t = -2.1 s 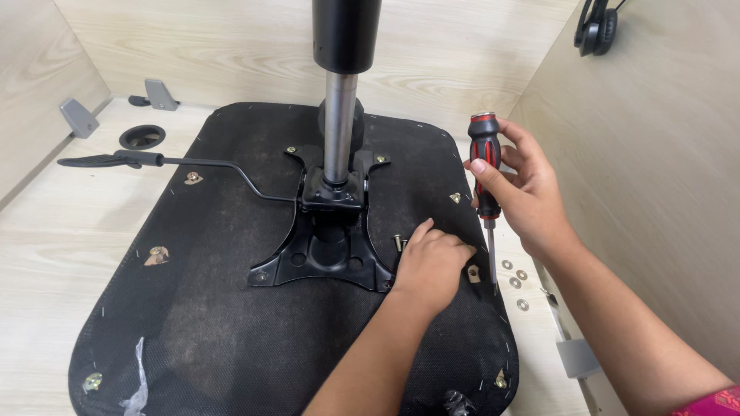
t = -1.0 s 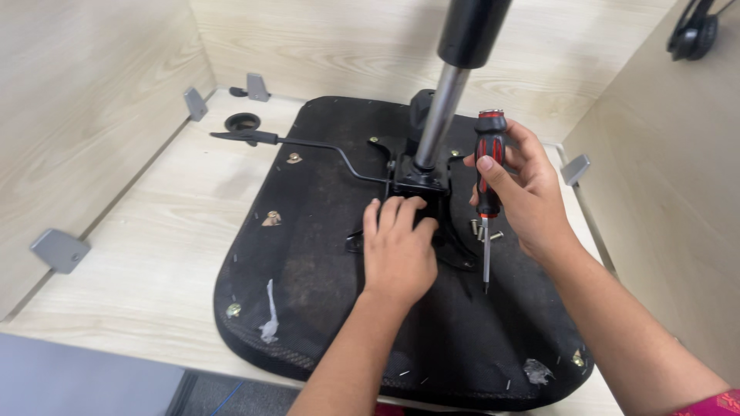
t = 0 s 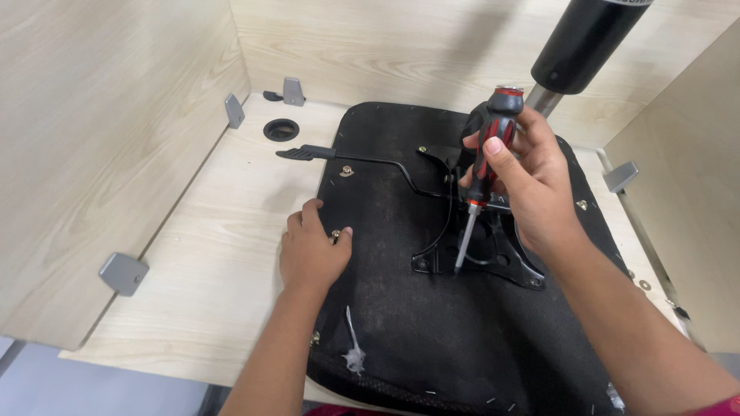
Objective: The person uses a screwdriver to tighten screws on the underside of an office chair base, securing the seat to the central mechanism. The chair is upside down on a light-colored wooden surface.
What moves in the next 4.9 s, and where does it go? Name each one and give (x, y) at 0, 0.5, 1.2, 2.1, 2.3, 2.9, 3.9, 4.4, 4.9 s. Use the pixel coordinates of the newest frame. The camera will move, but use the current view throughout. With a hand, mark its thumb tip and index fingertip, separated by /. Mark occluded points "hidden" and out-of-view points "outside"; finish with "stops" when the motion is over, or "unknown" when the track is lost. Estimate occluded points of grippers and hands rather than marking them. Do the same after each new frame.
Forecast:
red and black screwdriver: (487, 165) (456, 123) (457, 112) (452, 89) (452, 90) (444, 95) (450, 93) (448, 92) (443, 90)
left hand: (347, 233)/(315, 201) (336, 209)/(312, 226) (339, 217)/(311, 235) (381, 163)/(382, 158) (376, 173)/(381, 166) stops
right hand: (490, 145)/(496, 108) (462, 111)/(496, 68) (454, 107)/(499, 62) (446, 90)/(480, 49) (447, 92)/(480, 52) (435, 100)/(458, 62) (448, 93)/(470, 57) (445, 94)/(466, 56) (440, 94)/(463, 52)

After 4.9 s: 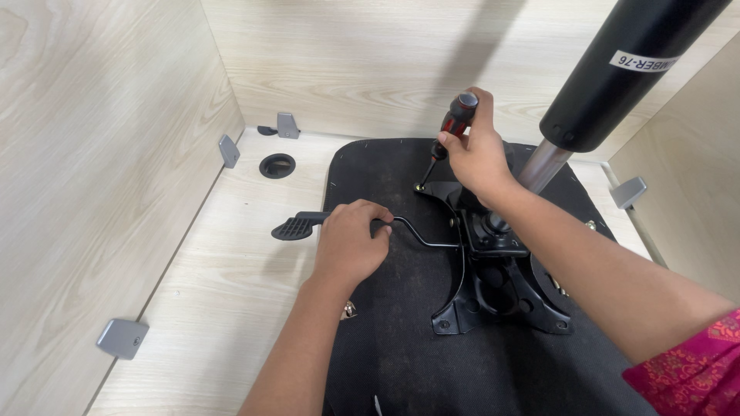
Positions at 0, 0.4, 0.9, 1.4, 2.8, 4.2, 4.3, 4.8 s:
red and black screwdriver: (449, 133) (451, 129) (441, 124) (446, 126) (433, 117) (435, 117) stops
left hand: (386, 229)/(388, 222) (389, 221)/(389, 214) (403, 184)/(409, 178) (426, 171)/(428, 166) (435, 113)/(433, 104) (441, 128)/(431, 106) stops
right hand: (446, 137)/(467, 94) (446, 132)/(462, 86) (431, 121)/(444, 85) (429, 100)/(450, 85) (436, 127)/(448, 97) (436, 136)/(441, 107) (439, 135)/(447, 105) (427, 143)/(440, 107)

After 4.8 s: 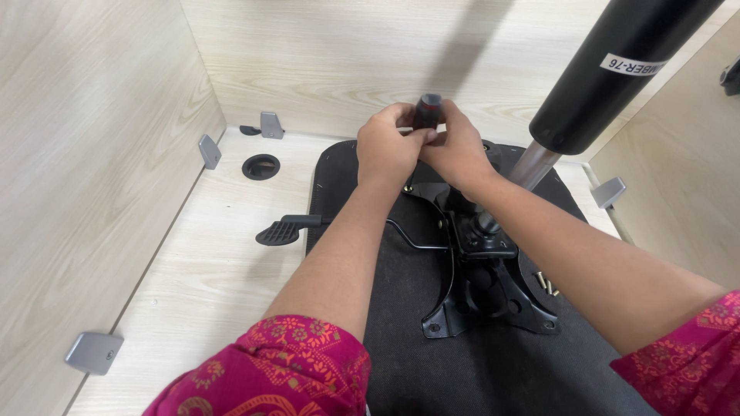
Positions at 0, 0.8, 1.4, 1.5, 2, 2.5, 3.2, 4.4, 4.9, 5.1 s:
left hand: (432, 131)/(420, 110) (423, 128)/(421, 106) (425, 129)/(420, 101) (431, 132)/(424, 105) (429, 134)/(429, 97) (427, 132)/(420, 88) (433, 135)/(420, 112) (416, 130)/(413, 110) (421, 137)/(419, 99) (425, 133)/(420, 104)

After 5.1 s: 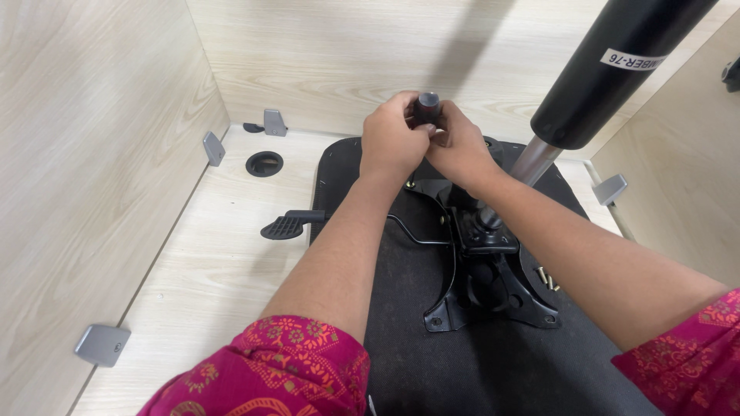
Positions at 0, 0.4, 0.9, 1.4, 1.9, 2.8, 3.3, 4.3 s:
left hand: (429, 128)/(424, 99) (444, 137)/(418, 120) (437, 131)/(427, 112) (431, 128)/(427, 94) (436, 131)/(415, 98) (426, 125)/(421, 99) (429, 129)/(415, 92) (438, 131)/(420, 102)
right hand: (418, 141)/(426, 109) (424, 142)/(431, 119) (416, 147)/(434, 113) (428, 135)/(438, 105) (429, 140)/(431, 109) (420, 136)/(421, 108) (425, 135)/(420, 114) (417, 158)/(420, 119)

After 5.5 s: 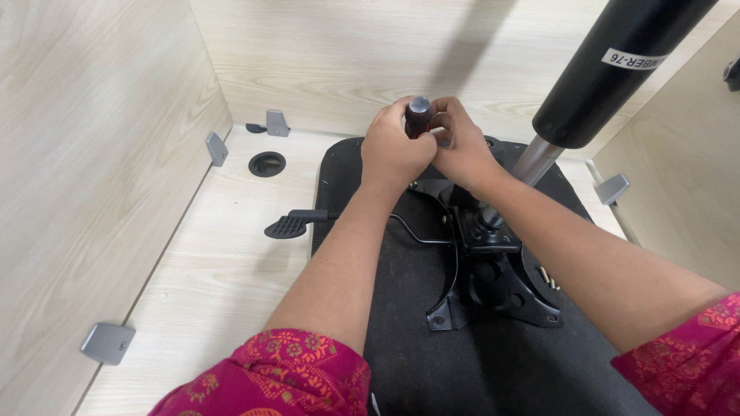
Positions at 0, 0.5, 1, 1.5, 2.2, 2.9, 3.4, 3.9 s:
left hand: (427, 132)/(416, 97) (436, 134)/(415, 116) (425, 129)/(416, 104) (438, 132)/(409, 99) (443, 134)/(418, 106) (443, 135)/(414, 119) (423, 131)/(411, 108) (423, 135)/(416, 104)
right hand: (421, 148)/(428, 114) (418, 146)/(422, 116) (417, 145)/(421, 115) (421, 148)/(421, 121) (422, 150)/(426, 115) (415, 156)/(421, 124) (415, 147)/(409, 125) (418, 155)/(413, 127)

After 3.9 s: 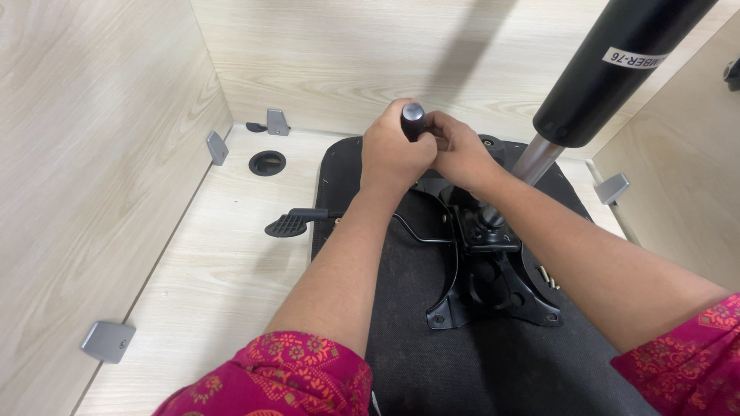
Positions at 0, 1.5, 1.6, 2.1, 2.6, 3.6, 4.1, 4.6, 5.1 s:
left hand: (424, 133)/(417, 103) (422, 130)/(417, 102) (428, 136)/(419, 111) (423, 130)/(422, 91) (436, 132)/(423, 109) (424, 134)/(418, 97) (429, 132)/(411, 111) (425, 129)/(418, 96) (436, 140)/(413, 120)
right hand: (419, 153)/(414, 125) (419, 142)/(417, 121) (418, 151)/(425, 115) (422, 146)/(420, 114) (420, 148)/(425, 117) (420, 146)/(426, 119) (406, 162)/(417, 124) (420, 143)/(419, 114) (418, 147)/(423, 123)

